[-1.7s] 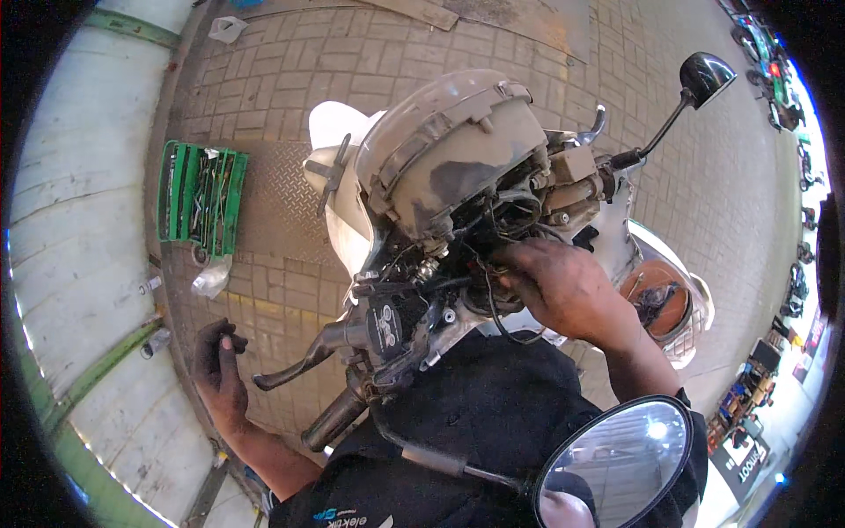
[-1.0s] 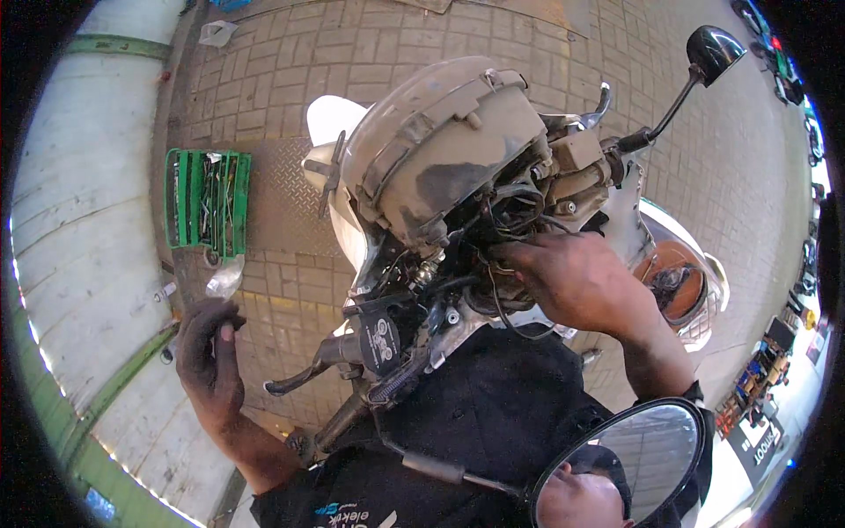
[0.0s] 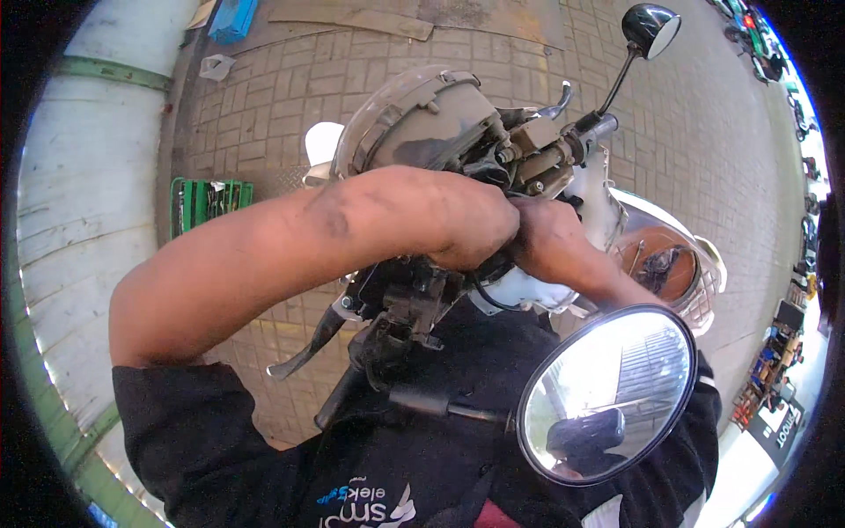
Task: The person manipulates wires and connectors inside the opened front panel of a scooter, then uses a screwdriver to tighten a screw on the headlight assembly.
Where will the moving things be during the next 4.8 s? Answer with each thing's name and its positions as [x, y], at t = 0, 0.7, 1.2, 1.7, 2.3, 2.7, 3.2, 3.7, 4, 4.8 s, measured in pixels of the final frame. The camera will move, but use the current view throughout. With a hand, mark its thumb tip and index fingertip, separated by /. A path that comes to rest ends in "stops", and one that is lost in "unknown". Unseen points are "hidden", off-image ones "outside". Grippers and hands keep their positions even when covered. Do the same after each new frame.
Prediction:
black cable with white connector: [427, 280] [339, 328] hidden hidden hidden hidden hidden hidden hidden [352, 261]
black wiring bundle: [502, 187] [476, 206] [488, 195] [481, 197] [474, 206] [470, 214] [481, 205] [488, 208] [484, 201] [474, 192]
left hand: [465, 247]/[461, 248] [381, 242]/[392, 227] [450, 224]/[451, 215] [420, 253]/[418, 249] [405, 255]/[375, 252] [416, 250]/[394, 241] [429, 252]/[435, 232] [453, 317]/[439, 312] [450, 329]/[424, 323] [466, 369]/[448, 347]
right hand: [506, 239]/[507, 228] [511, 272]/[482, 255] [509, 258]/[493, 239] [511, 257]/[486, 235] [504, 234]/[507, 229] [502, 247]/[479, 213] [520, 290]/[480, 264] [513, 311]/[492, 283] [502, 244]/[491, 232] [490, 221]/[483, 216]

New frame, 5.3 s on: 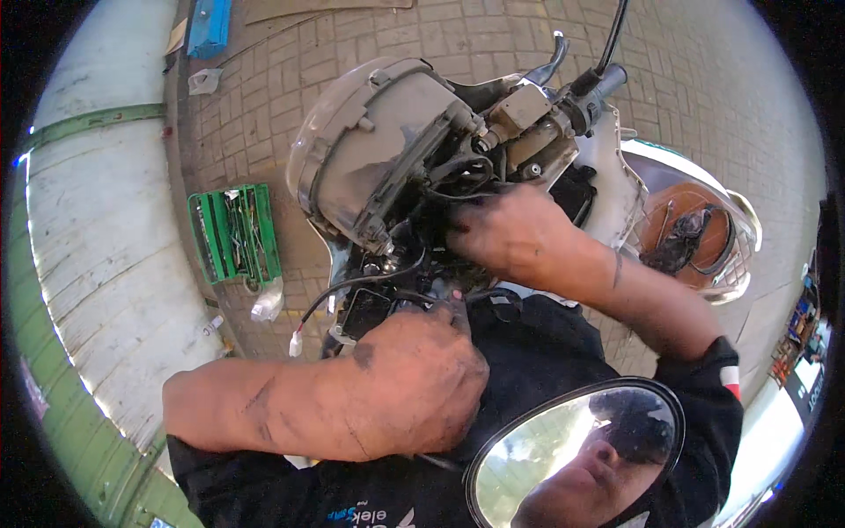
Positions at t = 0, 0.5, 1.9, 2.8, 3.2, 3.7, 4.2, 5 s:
black cable with white connector: [349, 284] [349, 284] [349, 284] [414, 244] [384, 259] [371, 266] [333, 268] [410, 213]
black wiring bundle: [452, 195] [436, 191] [453, 149] [445, 192] [442, 198] [440, 199] [434, 202] [445, 171]
left hand: [456, 405]/[443, 371] [463, 379]/[447, 349] [482, 358]/[484, 317] [364, 297]/[378, 275] [318, 289]/[311, 256] [310, 286]/[309, 250] [291, 337]/[275, 305] [406, 240]/[405, 210]
right hand: [483, 248]/[484, 244] [490, 247]/[492, 236] [487, 209]/[491, 199] [468, 234]/[460, 227] [464, 224]/[462, 216] [468, 229]/[465, 219] [460, 228]/[462, 214] [458, 224]/[457, 219]

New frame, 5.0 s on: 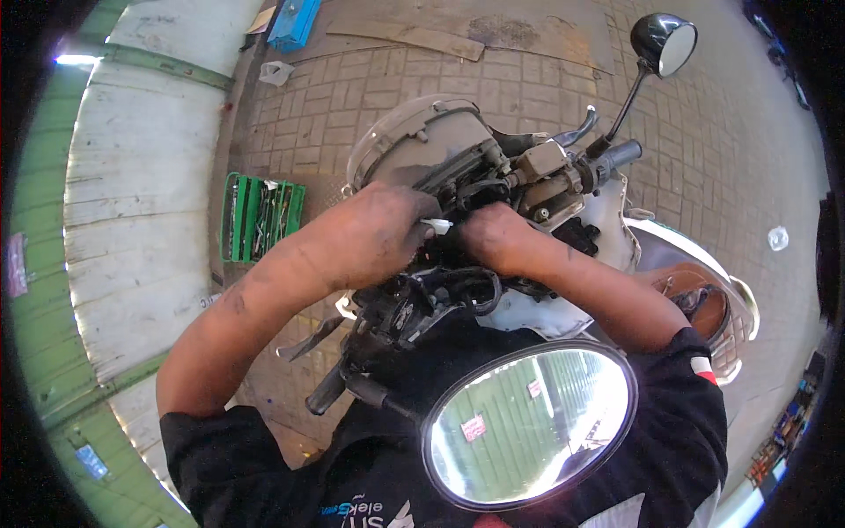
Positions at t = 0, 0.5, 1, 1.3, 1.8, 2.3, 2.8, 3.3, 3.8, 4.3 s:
black wiring bundle: [470, 202] [477, 198] [480, 195] [475, 193] [476, 195] [480, 198] [449, 227] [441, 242] [442, 247] [450, 236]
left hand: [426, 234]/[432, 213] [436, 236]/[439, 233] [444, 241]/[438, 237] [436, 245]/[430, 242] [436, 238]/[461, 218] [448, 236]/[464, 221] [183, 293]/[171, 281] [463, 365]/[460, 341] [459, 284]/[447, 280] [467, 278]/[457, 264]
right hand: [470, 249]/[470, 245] [471, 243]/[472, 240] [463, 248]/[465, 244] [457, 244]/[463, 242] [450, 242]/[454, 237] [479, 253]/[468, 239] [469, 248]/[465, 233] [465, 244]/[462, 239] [462, 251]/[460, 238] [469, 249]/[471, 242]

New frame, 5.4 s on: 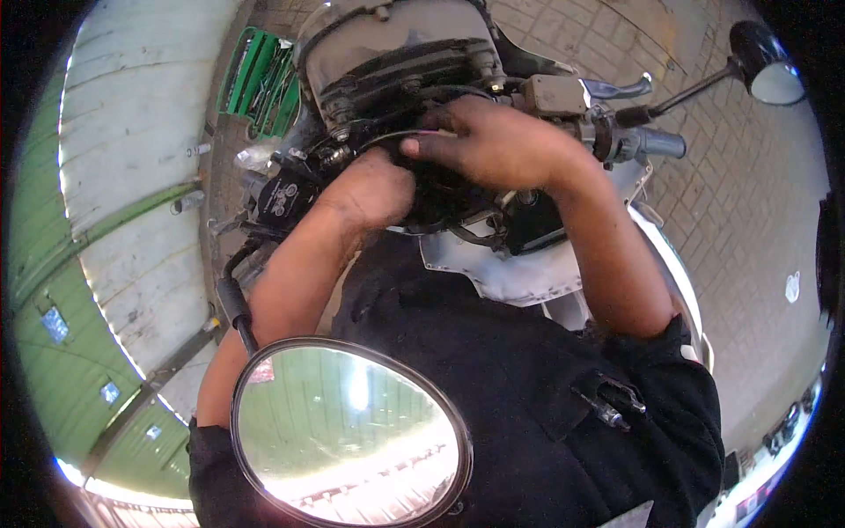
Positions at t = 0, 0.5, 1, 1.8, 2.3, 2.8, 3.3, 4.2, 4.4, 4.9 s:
black wiring bundle: [436, 178] [429, 177] [422, 168] [426, 154] [421, 148] [395, 148] [399, 152] [451, 127] [448, 120] [445, 145]
left hand: [429, 169]/[432, 152] [411, 184]/[424, 174] [411, 176]/[423, 164] [410, 181]/[425, 162] [423, 169]/[429, 157] [383, 228]/[397, 180] [246, 373]/[253, 328] [182, 220]/[192, 202] [198, 188]/[207, 172] [238, 233]/[251, 190]
right hand: [428, 156]/[421, 130] [432, 142]/[427, 123] [432, 144]/[427, 131] [450, 153]/[445, 137] [441, 153]/[441, 147] [436, 168]/[432, 145] [443, 169]/[438, 155] [462, 189]/[475, 165] [465, 200]/[472, 169] [562, 328]/[569, 324]

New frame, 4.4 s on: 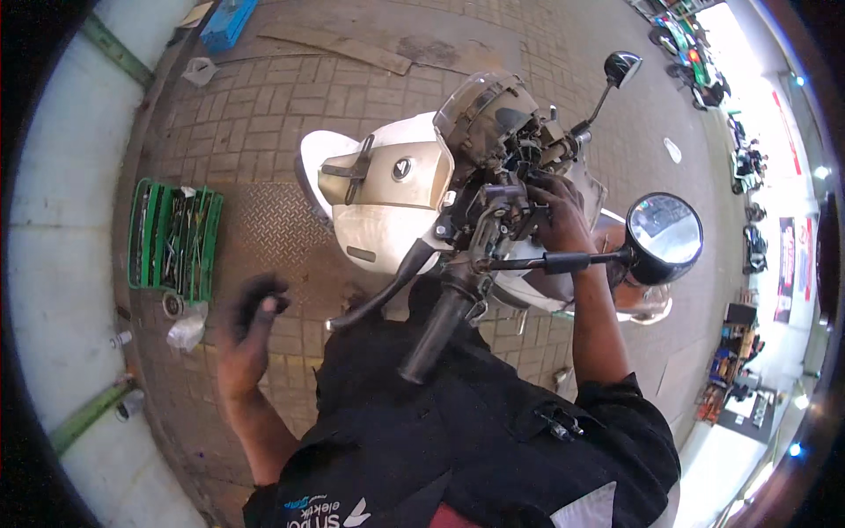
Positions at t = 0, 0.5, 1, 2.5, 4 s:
round black rearview mirror: [663, 238] [663, 238] [660, 239] hidden [646, 414]
green-handled screwdriver: hidden hidden hidden [452, 255] [733, 188]
left hand: [272, 299]/[272, 280] [450, 271]/[441, 230] [567, 226]/[567, 200] [393, 354]/[353, 272] [555, 238]/[581, 221]
right hand: [535, 206]/[529, 187] [594, 267]/[592, 266] [689, 254]/[663, 199] [448, 268]/[446, 266] unknown

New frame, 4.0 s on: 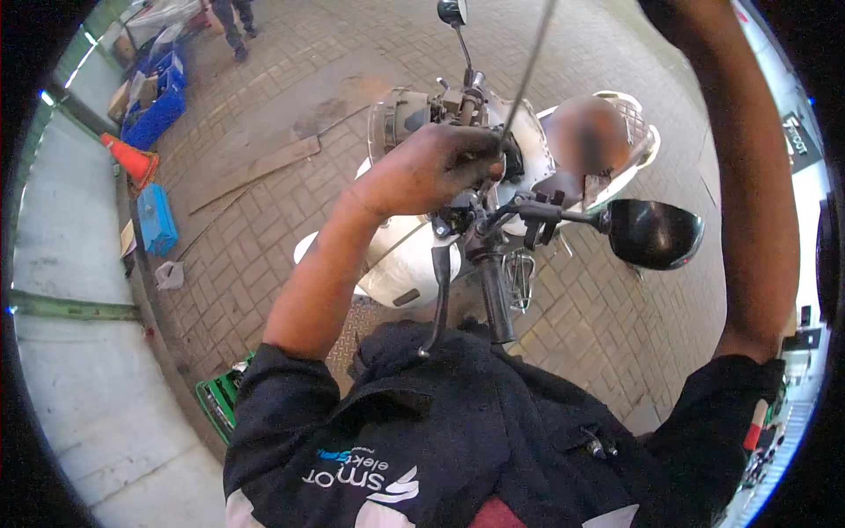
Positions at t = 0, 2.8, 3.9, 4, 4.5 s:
green-handled screwdriver: [544, 33] [495, 4] [564, 29] [600, 29] [557, 18]
left hand: [495, 167]/[503, 141] [472, 136]/[463, 128] [443, 206]/[444, 195] [448, 201]/[442, 188] [451, 134]/[464, 129]

